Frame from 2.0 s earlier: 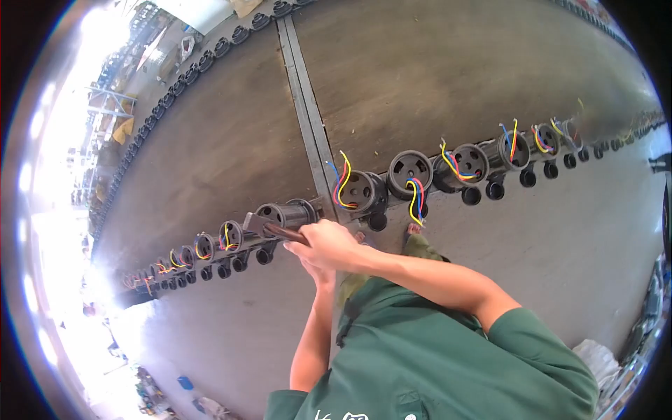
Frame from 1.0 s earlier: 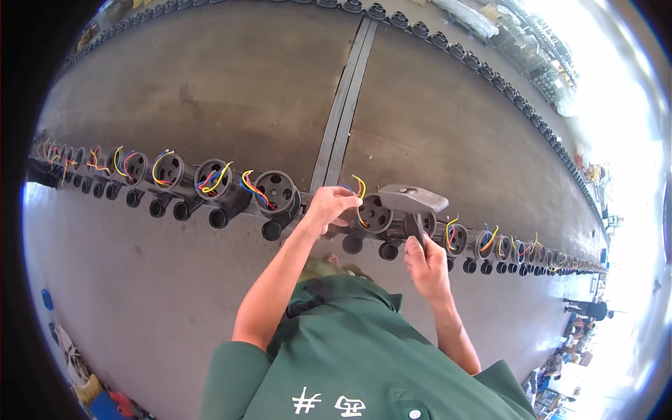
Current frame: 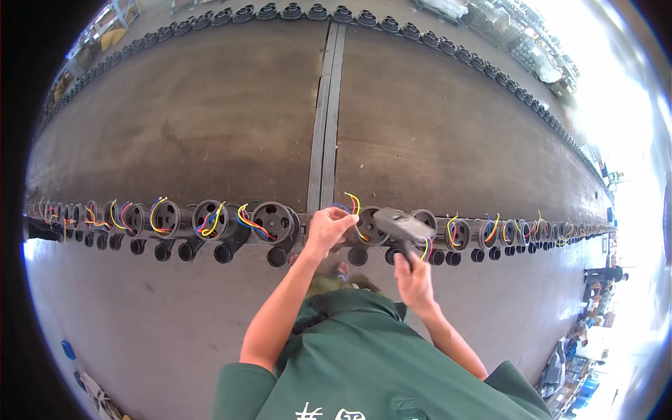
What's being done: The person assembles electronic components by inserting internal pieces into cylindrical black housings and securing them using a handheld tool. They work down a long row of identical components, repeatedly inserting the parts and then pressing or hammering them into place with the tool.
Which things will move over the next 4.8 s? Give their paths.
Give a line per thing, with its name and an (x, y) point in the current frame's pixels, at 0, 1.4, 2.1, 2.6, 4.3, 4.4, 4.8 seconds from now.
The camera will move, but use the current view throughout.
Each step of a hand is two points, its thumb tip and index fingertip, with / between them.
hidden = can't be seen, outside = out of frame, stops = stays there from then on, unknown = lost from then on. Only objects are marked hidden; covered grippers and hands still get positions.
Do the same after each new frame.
steel hammer with dark handle: (405, 234) (378, 234) (423, 255) (432, 231) (462, 228) (453, 233) (441, 230)
left hand: (355, 218)/(350, 219) (352, 213)/(347, 215) (372, 250)/(374, 255) (415, 258)/(410, 254) (418, 260)/(417, 253) (418, 260)/(417, 253) (412, 259)/(411, 254)
right hand: (393, 257)/(397, 270) (382, 252)/(390, 262) (434, 281)/(430, 280) (437, 253)/(440, 260) (452, 245)/(450, 264) (444, 249)/(444, 265) (440, 252)/(441, 261)

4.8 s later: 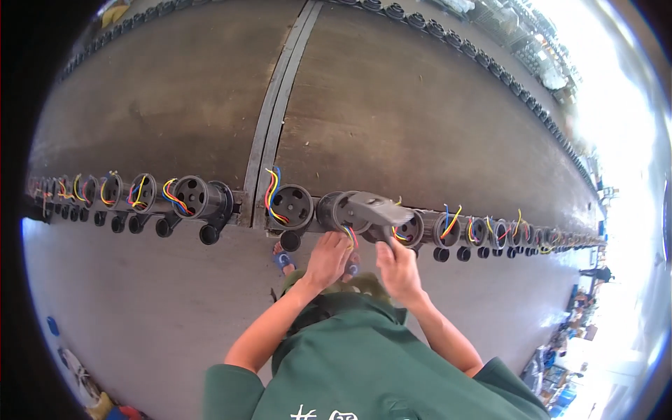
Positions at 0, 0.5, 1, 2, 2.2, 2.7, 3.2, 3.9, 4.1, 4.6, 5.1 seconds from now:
steel hammer with dark handle: (380, 218) (411, 239) (414, 223) (421, 226) (457, 232) (424, 231) (411, 230) (485, 224) (482, 222) (480, 229) (475, 237)
left hand: (350, 249)/(349, 244) (369, 262)/(344, 244) (398, 239)/(379, 208) (397, 241)/(378, 208) (397, 243)/(381, 209) (395, 240)/(376, 207) (392, 238)/(375, 208) (441, 244)/(433, 229) (438, 264)/(436, 255) (435, 259)/(441, 252) (431, 260)/(439, 255)
right hand: (374, 244)/(379, 256) (412, 261)/(410, 263) (421, 243)/(424, 253) (428, 250)/(427, 267) (437, 251)/(432, 268) (424, 250)/(423, 264) (413, 250)/(414, 260) (483, 245)/(482, 258) (480, 245)/(478, 254) (469, 249)/(468, 261) (464, 254)/(465, 265)

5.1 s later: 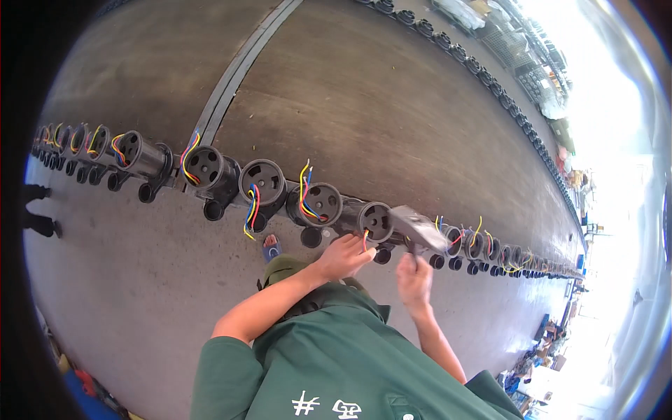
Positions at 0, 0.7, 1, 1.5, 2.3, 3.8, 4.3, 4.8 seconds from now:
steel hammer with dark handle: (416, 236) (394, 223) (390, 231) (385, 232) (421, 242) (433, 235) (441, 238) (448, 239)
left hand: (363, 257)/(371, 252) (361, 257)/(373, 246) (357, 256)/(373, 240) (352, 257)/(369, 239) (398, 252)/(385, 218) (404, 247)/(395, 212) (398, 248)/(393, 214) (391, 240)/(379, 216)
right hand: (398, 255)/(400, 268) (398, 248)/(401, 262) (391, 249)/(393, 260) (386, 250)/(390, 259) (419, 257)/(418, 271) (435, 252)/(431, 271) (440, 255)/(431, 274) (450, 261)/(445, 274)

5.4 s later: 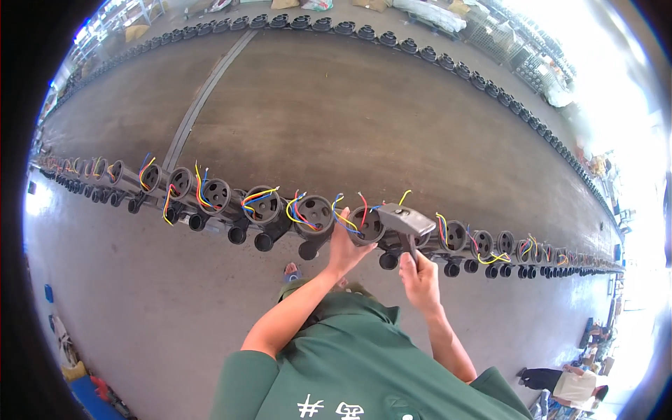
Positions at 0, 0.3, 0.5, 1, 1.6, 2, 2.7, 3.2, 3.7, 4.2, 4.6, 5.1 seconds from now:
steel hammer with dark handle: (406, 229) (387, 221) (419, 221) (423, 231) (395, 234) (417, 235) (424, 231) (430, 227) (447, 220) (455, 218) (442, 228) (457, 230)
left hand: (375, 243)/(349, 210) (376, 241)/(364, 218) (375, 242)/(360, 219) (375, 244)/(359, 215) (375, 243)/(359, 214) (375, 248)/(360, 220) (373, 241)/(346, 219) (416, 244)/(392, 220) (416, 244)/(400, 222) (418, 246)/(397, 219) (418, 247)/(397, 220) (402, 246)/(379, 233)
right hand: (400, 254)/(401, 269) (391, 245)/(393, 262) (402, 249)/(399, 264) (401, 251)/(401, 268) (392, 250)/(394, 268) (400, 251)/(398, 273) (415, 259)/(414, 273) (439, 250)/(441, 262) (451, 242)/(450, 260) (453, 241)/(448, 262) (447, 249)/(445, 269) (462, 256)/(463, 271)

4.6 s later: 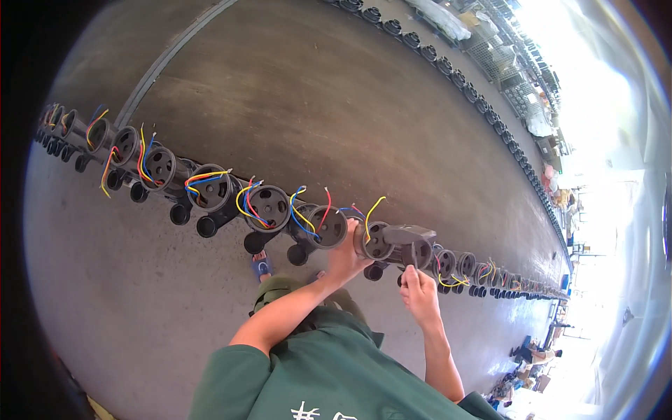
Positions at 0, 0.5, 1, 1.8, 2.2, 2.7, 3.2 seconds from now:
steel hammer with dark handle: (408, 243) (424, 248) (448, 252) (435, 254) (431, 254) (435, 259) (441, 258)
left hand: (376, 255)/(358, 223) (358, 250)/(336, 232) (402, 262)/(388, 232) (405, 261)/(398, 235) stops
right hand: (410, 266)/(404, 287) (425, 276)/(422, 291) (444, 276)/(438, 288) (436, 276)/(431, 292) (428, 275)/(424, 291) (435, 278)/(430, 297) (441, 278)/(434, 297)

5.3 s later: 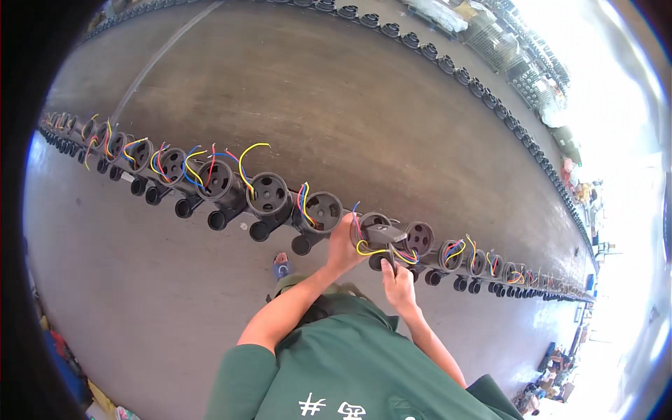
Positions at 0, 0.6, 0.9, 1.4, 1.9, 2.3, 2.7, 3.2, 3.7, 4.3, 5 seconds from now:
steel hammer with dark handle: (387, 241) (397, 237) (391, 241) (396, 237) (444, 242) (445, 236) (439, 241) (429, 251) (426, 252) (425, 240) (455, 241)
left hand: (378, 250)/(361, 214) (376, 250)/(356, 218) (377, 248)/(356, 217) (373, 248)/(356, 215) (366, 258)/(342, 245) (405, 259)/(385, 236) (410, 249)/(397, 222) (405, 244)/(395, 225) (405, 248)/(393, 224) (404, 250)/(391, 222) (400, 249)/(382, 230)
right hand: (387, 260)/(387, 270) (397, 261)/(396, 280) (389, 260)/(389, 277) (390, 260)/(388, 276) (442, 268)/(436, 282) (443, 260)/(441, 273) (434, 260)/(434, 275) (434, 264)/(434, 280) (425, 266)/(427, 281) (432, 261)/(432, 279) (455, 265)/(453, 281)

